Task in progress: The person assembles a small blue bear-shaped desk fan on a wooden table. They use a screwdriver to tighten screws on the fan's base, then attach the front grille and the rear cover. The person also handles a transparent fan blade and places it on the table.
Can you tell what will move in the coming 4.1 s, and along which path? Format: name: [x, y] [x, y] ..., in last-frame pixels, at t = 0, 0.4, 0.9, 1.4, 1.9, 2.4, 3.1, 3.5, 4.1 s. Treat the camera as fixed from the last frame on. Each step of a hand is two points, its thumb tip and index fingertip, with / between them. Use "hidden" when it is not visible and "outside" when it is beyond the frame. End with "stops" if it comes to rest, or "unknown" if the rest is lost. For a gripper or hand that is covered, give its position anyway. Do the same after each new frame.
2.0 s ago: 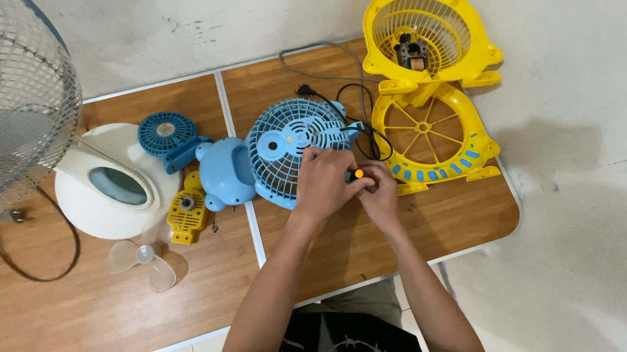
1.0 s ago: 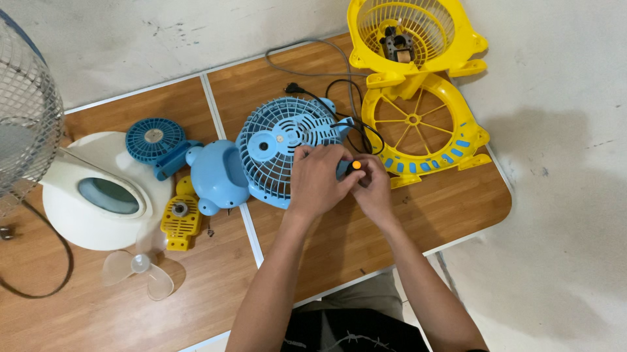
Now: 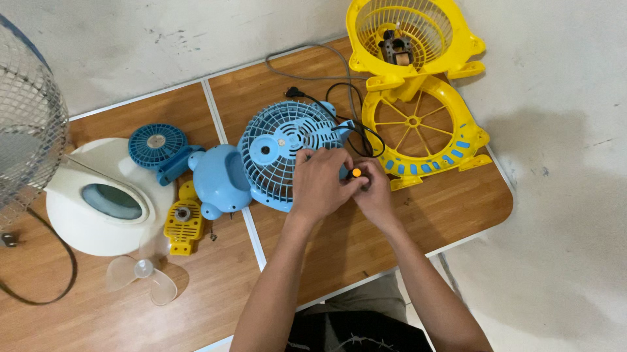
black and orange screwdriver: [356, 173] [357, 169] [354, 167] [354, 169] [355, 167] [353, 170] [344, 162] [344, 162] [395, 168]
left hand: [364, 182]/[348, 171] [353, 176]/[369, 160] [361, 179]/[353, 162] [356, 179]/[348, 166] [350, 177]/[356, 164] [353, 183]/[352, 166] [347, 173]/[348, 157] [344, 169]/[344, 153] [396, 177]/[399, 157]
right hand: [348, 183]/[354, 171] [353, 182]/[348, 168] [350, 181]/[352, 167] [349, 181]/[354, 163] [354, 178]/[349, 166] [349, 184]/[350, 171] [364, 170]/[359, 162] [351, 180]/[353, 174] [423, 193]/[423, 186]

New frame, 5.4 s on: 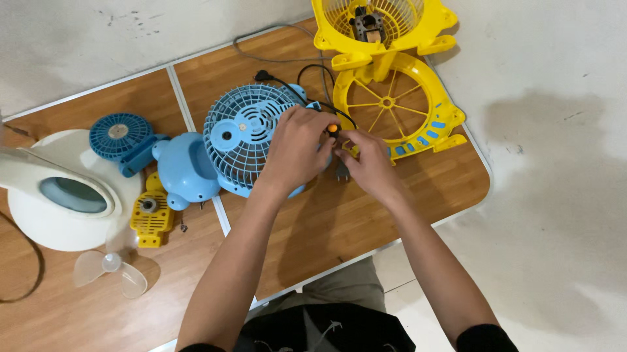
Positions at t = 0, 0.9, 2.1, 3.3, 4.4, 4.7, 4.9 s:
left hand: [330, 140]/[336, 126] [322, 145]/[340, 129] [331, 141]/[341, 127] [336, 141]/[322, 131] [327, 145]/[332, 122] [329, 143]/[328, 130] [334, 143]/[320, 134]

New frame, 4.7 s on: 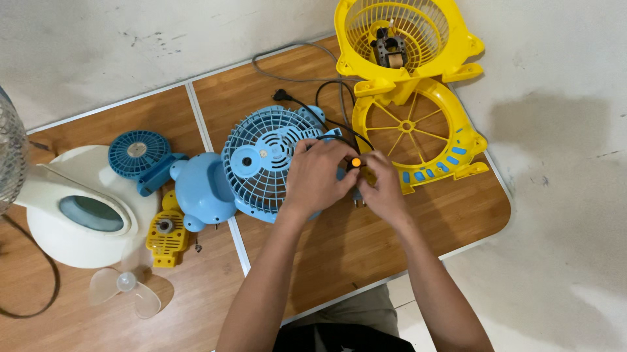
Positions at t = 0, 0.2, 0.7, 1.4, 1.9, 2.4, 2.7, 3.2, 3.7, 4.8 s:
left hand: [354, 173]/[353, 160] [359, 173]/[345, 164] [352, 174]/[361, 159] [353, 172]/[366, 155] [365, 175]/[349, 162] [358, 176]/[351, 160] [357, 171]/[359, 152] [354, 168]/[358, 154] [351, 169]/[357, 156] [362, 177]/[351, 163]

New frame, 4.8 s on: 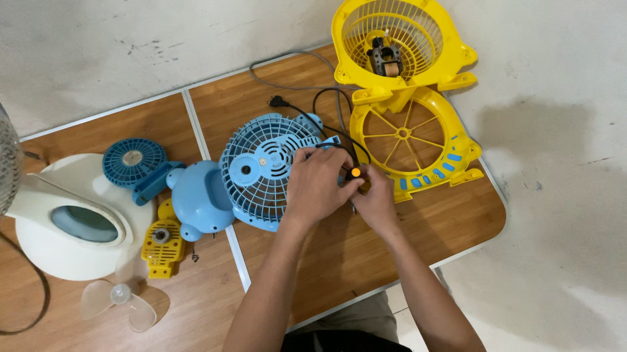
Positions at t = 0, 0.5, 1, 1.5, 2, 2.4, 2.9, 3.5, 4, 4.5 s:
black and orange screwdriver: [355, 173] [353, 171] [354, 169] [348, 172] [352, 172] [352, 173] [351, 172] [348, 171] [346, 167] [344, 164]
left hand: [359, 183]/[347, 169] [354, 182]/[350, 169] [351, 179]/[355, 165] [359, 181]/[341, 168] [347, 182]/[354, 162] [354, 185]/[344, 170] [352, 183]/[353, 168] [349, 180]/[347, 168] [351, 174]/[349, 161] [349, 174]/[346, 159]
right hand: [349, 184]/[355, 172] [347, 186]/[354, 167] [347, 183]/[350, 168] [352, 184]/[355, 169] [346, 181]/[348, 168] [346, 184]/[353, 170] [344, 186]/[347, 169] [350, 184]/[352, 170] [364, 182]/[364, 172] [347, 190]/[353, 177]

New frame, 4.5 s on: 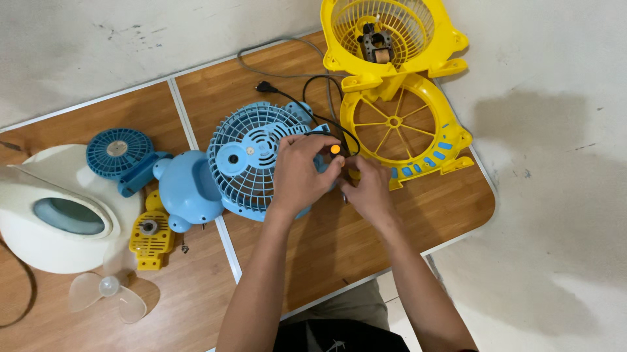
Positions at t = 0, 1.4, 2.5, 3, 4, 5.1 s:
black and orange screwdriver: [335, 152] [393, 190] [357, 192] [264, 193] [242, 198] [226, 165]
light blue bear-shaped fan: [245, 164] [245, 164] [245, 164] [251, 160] [261, 166] [266, 136]
left hand: [340, 161]/[337, 146] [394, 199]/[399, 181] [362, 201]/[364, 178] [278, 191]/[263, 166] [277, 206]/[221, 176] [260, 172]/[216, 141]
right hand: [339, 179]/[345, 166] [401, 200]/[402, 193] [374, 184]/[378, 171] [312, 175]/[308, 135] [310, 198]/[304, 134] [302, 173]/[311, 121]

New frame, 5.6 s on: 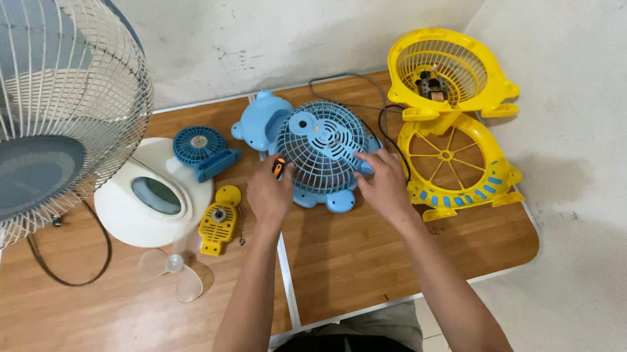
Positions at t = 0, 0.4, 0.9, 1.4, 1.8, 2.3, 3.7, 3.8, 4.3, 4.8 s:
black and orange screwdriver: [278, 168] [298, 187] [291, 179] [292, 176] [407, 210] [422, 214] [353, 199] [349, 198] [330, 207] [345, 189]
left hand: [292, 165]/[279, 155] [323, 189]/[280, 164] [311, 195]/[279, 152] [306, 185]/[284, 147] [409, 218]/[407, 192] [420, 226]/[417, 207] [359, 207]/[353, 187] [353, 206]/[348, 188] [335, 213]/[329, 195] [351, 195]/[344, 179]
right hand: [356, 174]/[356, 154] [356, 178]/[356, 163] [347, 195]/[349, 180] [387, 205]/[395, 187] [423, 224]/[432, 200] [455, 221]/[448, 213] [376, 197]/[373, 172] [373, 197]/[369, 174] [365, 190]/[362, 182] [371, 197]/[366, 189]

